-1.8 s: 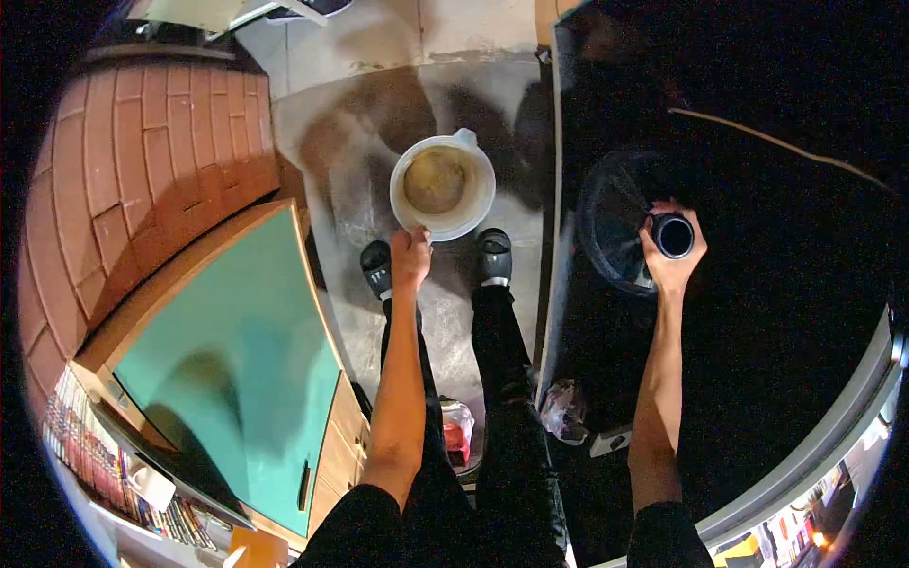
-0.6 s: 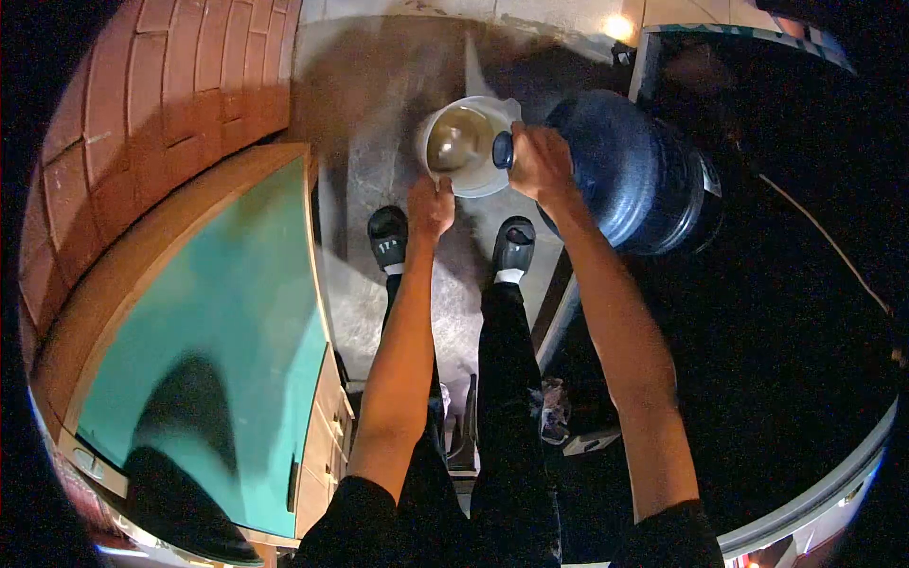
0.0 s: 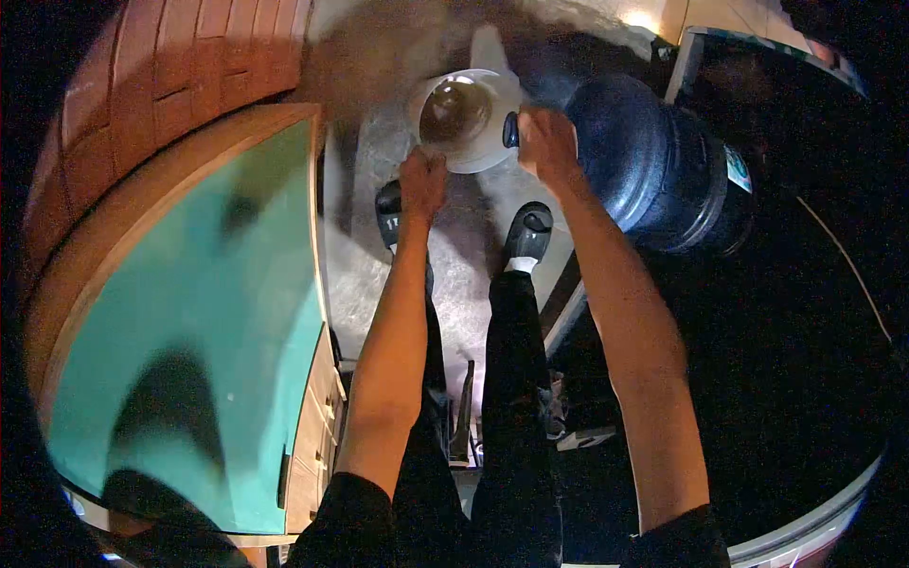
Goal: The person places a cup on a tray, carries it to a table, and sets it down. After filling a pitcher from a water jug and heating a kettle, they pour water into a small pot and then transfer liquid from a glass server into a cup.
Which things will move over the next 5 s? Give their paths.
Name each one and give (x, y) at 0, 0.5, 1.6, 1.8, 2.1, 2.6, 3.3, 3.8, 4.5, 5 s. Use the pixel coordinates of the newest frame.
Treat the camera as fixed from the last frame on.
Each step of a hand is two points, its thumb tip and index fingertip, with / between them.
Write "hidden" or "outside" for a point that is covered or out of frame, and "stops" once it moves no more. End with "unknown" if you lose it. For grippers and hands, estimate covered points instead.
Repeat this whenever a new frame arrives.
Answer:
large blue water jug: (653, 165) (651, 171) (647, 175) (649, 177) (649, 180) (650, 185) (653, 191) (653, 193) (657, 198) (644, 203)
left hand: (443, 154)/(431, 149) (449, 161)/(435, 158) (462, 179)/(454, 170) (460, 179)/(445, 167) (464, 181)/(445, 168) (453, 170)/(447, 158) (466, 165)/(461, 161) (479, 184)/(467, 159) (524, 176)/(529, 165) (544, 145)/(544, 142)
right hand: (528, 138)/(526, 121) (525, 137)/(521, 119) (518, 138)/(515, 123) (520, 144)/(516, 120) (521, 140)/(518, 120) (528, 150)/(523, 125) (529, 141)/(527, 114) (532, 151)/(528, 123) (529, 167)/(537, 138) (740, 221)/(748, 221)

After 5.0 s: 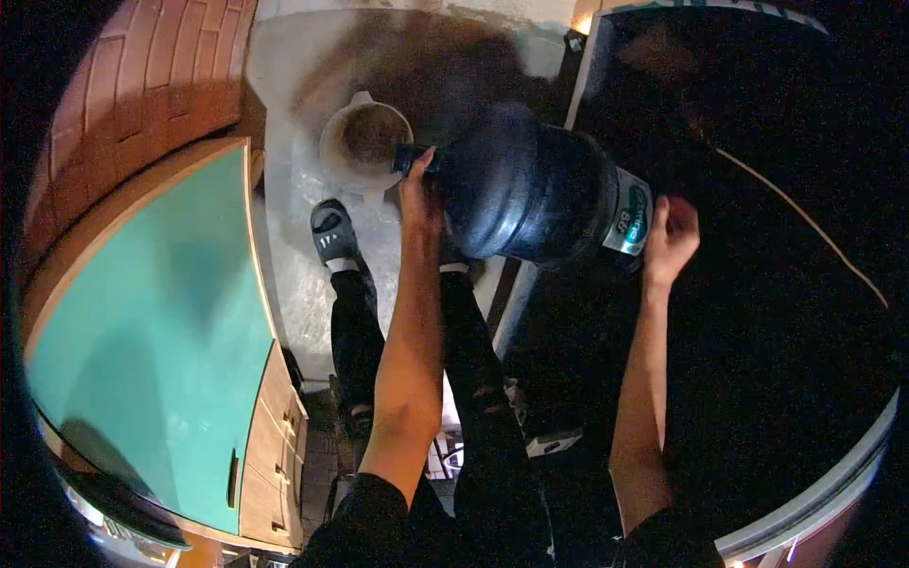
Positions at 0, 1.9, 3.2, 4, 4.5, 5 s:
large blue water jug: (537, 192) (514, 243) (517, 250) (519, 246) (517, 238) (542, 228)
left hand: (430, 151)/(434, 149) (426, 157)/(421, 157) (431, 163)/(422, 164) (437, 172)/(427, 167) (424, 178)/(419, 180) (461, 201)/(443, 186)
right hand: (654, 194)/(666, 194) (618, 290)/(612, 305) (623, 296)/(611, 320) (627, 283)/(624, 295) (627, 277)/(625, 291) (651, 257)/(644, 268)

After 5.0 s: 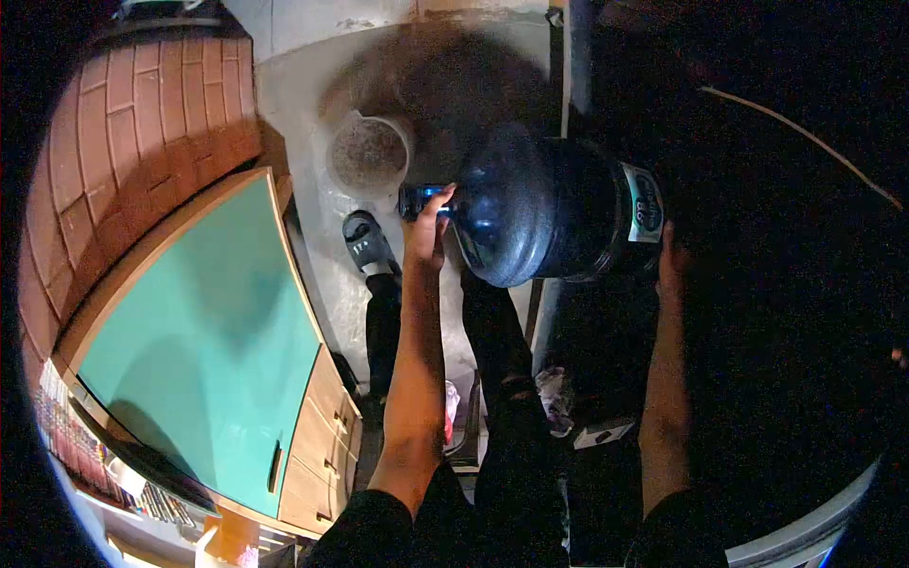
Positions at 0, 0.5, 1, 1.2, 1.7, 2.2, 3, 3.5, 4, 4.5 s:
translucent white plastic pitcher: (369, 155) (369, 155) (369, 155) (369, 155) (369, 155) (369, 155) (381, 164) (482, 266) (595, 345) (615, 315)
large blue water jug: (547, 207) (584, 222) (669, 264) (669, 268) (643, 264) stops
left hand: (449, 191)/(435, 180) (547, 220)/(515, 203) (702, 334)/(691, 289) (686, 323)/(685, 287) (492, 245)/(488, 222) (319, 146)/(318, 134) (352, 119)/(365, 117) (476, 237)/(478, 215) (615, 354)/(612, 320) (640, 330)/(627, 292)
right hand: (672, 223)/(671, 237) (688, 221)/(697, 216) (708, 300)/(716, 271) (719, 294)/(736, 274) (714, 309)/(725, 297) (487, 252)/(500, 235) (388, 212)/(393, 199) (475, 302)/(481, 296) (573, 379)/(581, 369) (593, 356)/(600, 344)

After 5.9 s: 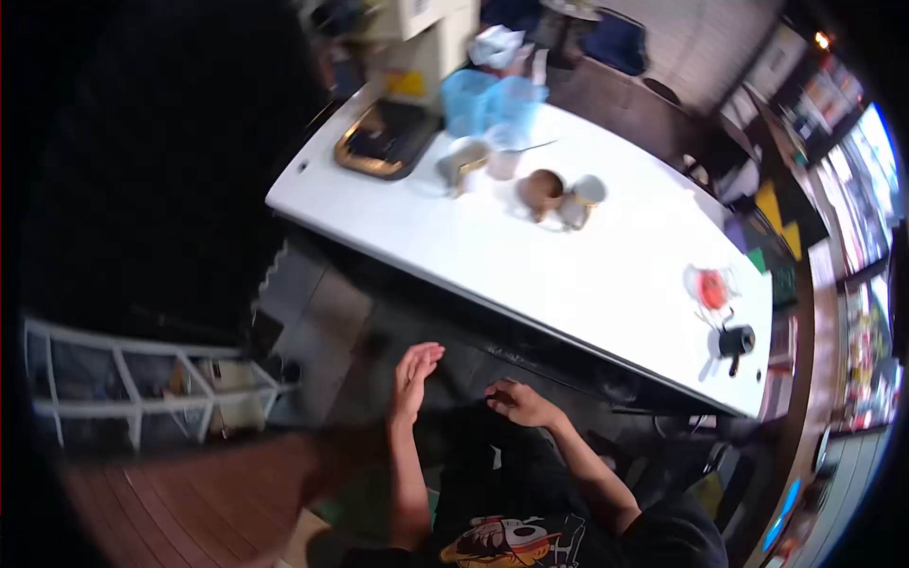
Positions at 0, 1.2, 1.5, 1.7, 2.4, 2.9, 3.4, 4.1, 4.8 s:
left hand: (428, 349)/(436, 343) (542, 244)/(547, 243) (574, 272)/(578, 275) (602, 335)/(595, 345) (605, 529)/(592, 529) outside outside outside outside
right hand: (494, 398)/(491, 388) (573, 288)/(564, 292) (566, 339)/(555, 336) (569, 410)/(557, 403) (573, 564)/(566, 559) outside outside outside outside

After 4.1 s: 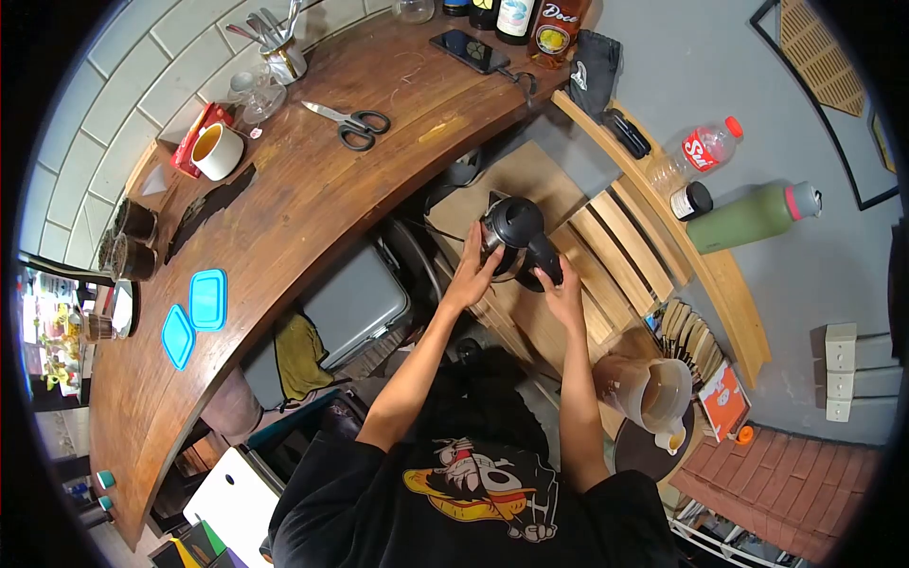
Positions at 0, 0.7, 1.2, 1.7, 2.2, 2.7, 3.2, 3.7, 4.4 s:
steel and black electric kettle: (514, 237) (506, 241) (504, 257) stops
small black gooseneck pot: (277, 549) (277, 549) (277, 549) (277, 549) (277, 550) (275, 549) (275, 548) (272, 546) (263, 503)
black pot lid with wooden knob: (270, 554) (270, 554) (270, 554) (270, 554) (269, 557) (244, 537) (252, 496) stops
left hand: (501, 247)/(476, 220) (388, 334)/(394, 336) (369, 443)/(361, 438) (321, 558)/(324, 550) (286, 554)/(284, 544) (286, 553)/(285, 541) (285, 554)/(283, 542) (282, 553)/(284, 544) (279, 520)/(291, 518)
right hand: (540, 265)/(547, 258) (534, 265)/(545, 259) (478, 279)/(492, 267) (314, 521)/(316, 517) (274, 560)/(259, 555) (248, 542)/(234, 532) (254, 500)/(240, 488) (251, 500)/(239, 488) (409, 392)/(412, 389)

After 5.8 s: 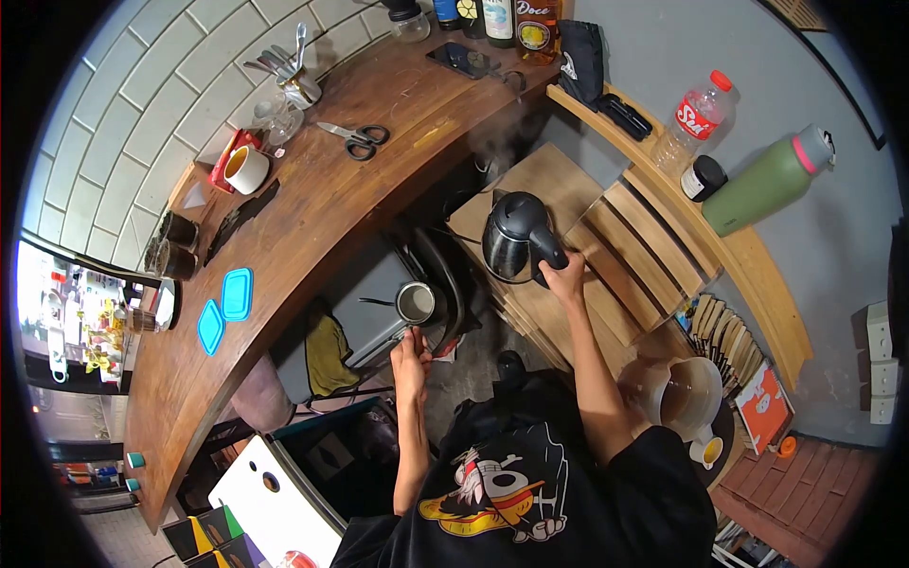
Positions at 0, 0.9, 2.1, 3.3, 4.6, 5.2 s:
steel and black electric kettle: (520, 237) (524, 246) (359, 421) (354, 413) (354, 390) (362, 391)
small black gooseneck pot: (416, 302) (401, 328) (326, 433) (326, 434) (320, 416) (322, 408)
left hand: (404, 325)/(423, 335) (390, 351)/(409, 361) (323, 451)/(346, 450) (326, 450)/(349, 453) (319, 434)/(341, 436) (320, 426)/(343, 429)
right hand: (543, 258)/(550, 262) (564, 269)/(568, 275) (367, 418)/(371, 416) (339, 412)/(340, 398) (341, 391)/(339, 366) (350, 389)/(349, 366)

